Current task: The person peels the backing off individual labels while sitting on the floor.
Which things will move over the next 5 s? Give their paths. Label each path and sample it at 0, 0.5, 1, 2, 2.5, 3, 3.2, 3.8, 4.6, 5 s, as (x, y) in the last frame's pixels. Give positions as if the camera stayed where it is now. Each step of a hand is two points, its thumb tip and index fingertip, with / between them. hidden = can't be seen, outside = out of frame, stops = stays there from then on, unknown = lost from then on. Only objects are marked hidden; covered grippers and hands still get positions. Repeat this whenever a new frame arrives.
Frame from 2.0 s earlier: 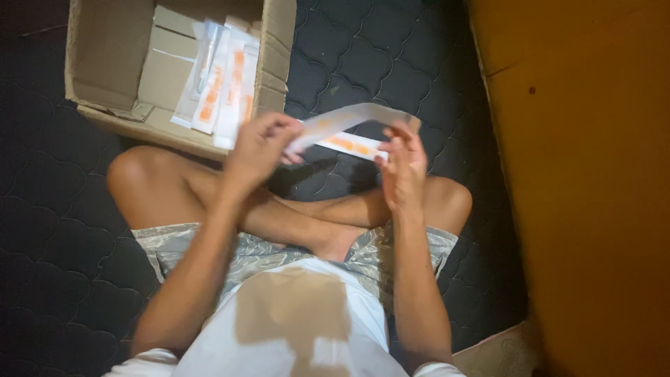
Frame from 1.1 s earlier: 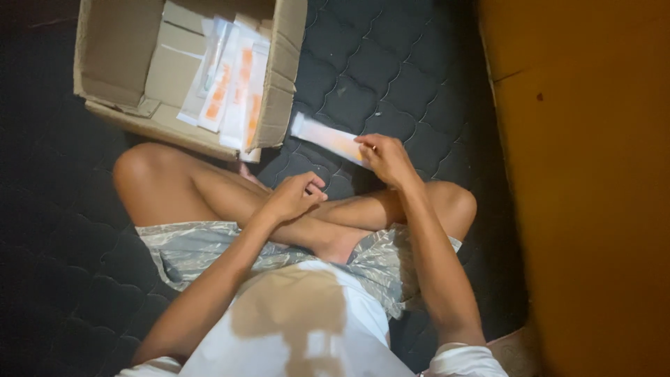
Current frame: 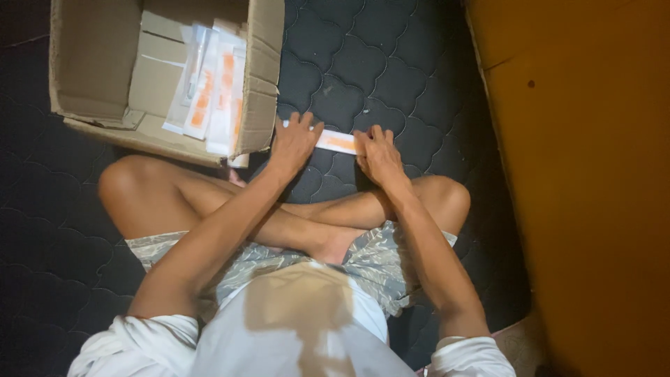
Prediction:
translucent label strip with orange print: (334, 140) (336, 140) (331, 142) (316, 141) stops
translucent label strip with orange print: (225, 94) (225, 94) (225, 94) (241, 99) (218, 102) (339, 147) (344, 147) (334, 167) (323, 148) (337, 144)
left hand: (310, 137)/(319, 129) (311, 134)/(316, 132) (328, 139)/(329, 120) (238, 128)/(226, 128) (219, 112)/(237, 108) (314, 177)/(323, 177) (330, 170)/(327, 146) (311, 162)/(314, 161) (273, 132)/(278, 135) (279, 135)/(283, 131)
right hand: (361, 160)/(356, 136) (362, 158)/(358, 137) (345, 153)/(351, 114) (257, 136)/(278, 91) (270, 127)/(285, 93) (333, 140)/(360, 112) (357, 131)/(348, 109) (355, 157)/(351, 149) (381, 147)/(378, 137) (386, 145)/(385, 129)

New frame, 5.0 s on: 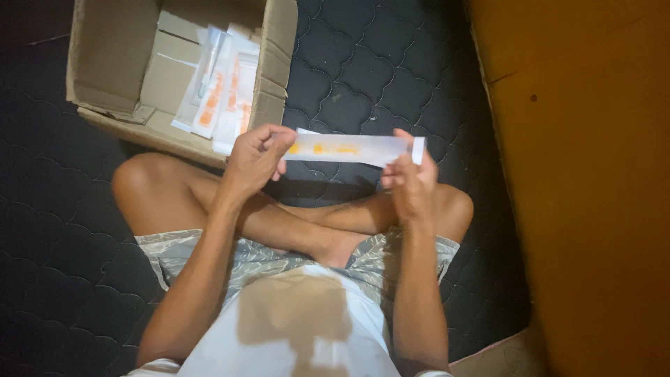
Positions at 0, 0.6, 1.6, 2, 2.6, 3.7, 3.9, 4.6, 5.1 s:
translucent label strip with orange print: (348, 149) (336, 155) (349, 151) (371, 160) (343, 150) (334, 178) (337, 184) (323, 182) (346, 166)
left hand: (292, 137)/(295, 134) (284, 144)/(285, 138) (287, 132)/(298, 129) (306, 141)/(317, 138) (277, 132)/(289, 130) (320, 134)/(331, 139) (335, 138)/(338, 118) (340, 165)/(347, 170) (304, 173)/(310, 174)
right hand: (396, 151)/(395, 136) (370, 156)/(366, 139) (392, 158)/(388, 143) (337, 149)/(331, 138) (393, 149)/(386, 141) (357, 165)/(358, 147) (337, 159)/(332, 157) (348, 159)/(344, 149) (407, 147)/(393, 140)

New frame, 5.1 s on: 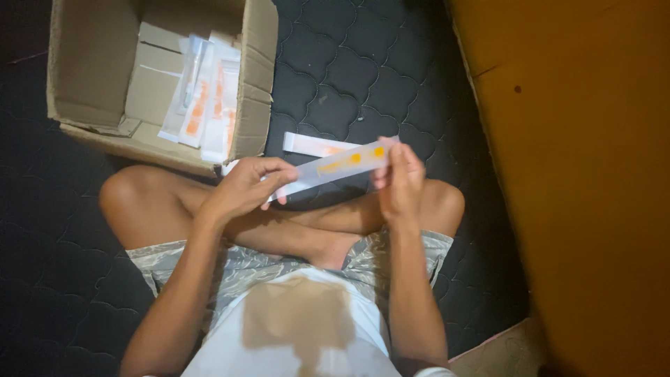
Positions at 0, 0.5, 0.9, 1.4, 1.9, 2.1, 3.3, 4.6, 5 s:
translucent label strip with orange print: (335, 168) (326, 175) (320, 171) (309, 161) (311, 178) (306, 181) (348, 153) (359, 135) (332, 148)
left hand: (293, 177)/(300, 178) (287, 178)/(292, 182) (284, 171)/(287, 174) (276, 161)/(281, 157) (305, 155)/(308, 128) (319, 161)/(323, 158) (289, 142)/(293, 139) (321, 183)/(320, 176) (305, 190)/(308, 182)
right hand: (394, 145)/(381, 139) (360, 156)/(346, 150) (383, 150)/(372, 144) (380, 147)/(391, 126) (314, 162)/(307, 163) (311, 178)/(305, 170) (401, 144)/(391, 134) (359, 149)/(348, 137) (336, 145)/(334, 142)

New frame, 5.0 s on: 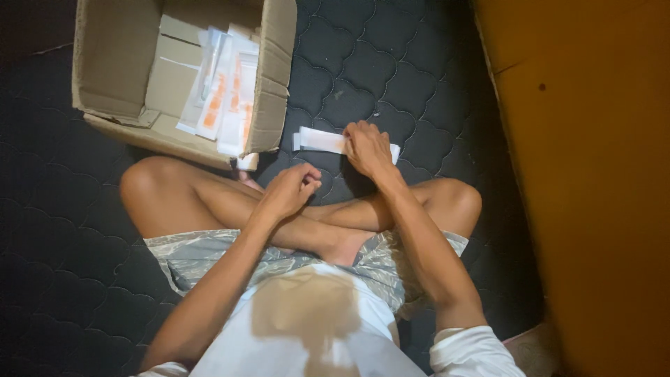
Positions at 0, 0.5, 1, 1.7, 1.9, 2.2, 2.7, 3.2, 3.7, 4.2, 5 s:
translucent label strip with orange print: (343, 143) (352, 144) (353, 145) (314, 142) stops
translucent label strip with orange print: (234, 102) (234, 102) (234, 102) (234, 102) (234, 102) (244, 93) (233, 74) (334, 143) (341, 139) (342, 156) (348, 199)
left hand: (315, 185)/(318, 177) (325, 145)/(338, 127) (319, 146)/(328, 135) (276, 95)/(278, 92) (226, 88)/(229, 79) (257, 136)/(247, 131) (237, 104)/(241, 109) (299, 159)/(315, 156) (298, 142)/(297, 141) (301, 151)/(300, 145) (304, 176)/(305, 163)
right hand: (347, 141)/(346, 137) (359, 165)/(362, 137) (375, 164)/(373, 141) (318, 130)/(329, 100) (248, 133)/(276, 87) (280, 143)/(297, 109) (262, 139)/(284, 96) (357, 129)/(353, 114) (395, 135)/(386, 131) (396, 150)/(387, 159) (404, 170)/(397, 175)

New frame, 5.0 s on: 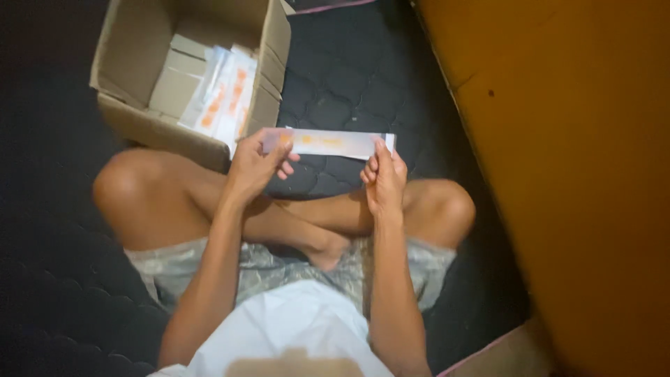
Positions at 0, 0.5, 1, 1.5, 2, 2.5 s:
translucent label strip with orange print: (329, 142) (323, 135) (335, 122) (342, 129) (335, 127) (336, 122)
left hand: (291, 143)/(291, 136) (284, 137)/(287, 136) (287, 141)/(293, 133) (350, 124)/(353, 120) (287, 134)/(290, 132) (283, 131)/(288, 131)
right hand: (378, 141)/(372, 148) (370, 141)/(366, 147) (369, 137)/(371, 124) (356, 128)/(354, 119) (380, 123)/(377, 121) (344, 145)/(350, 138)

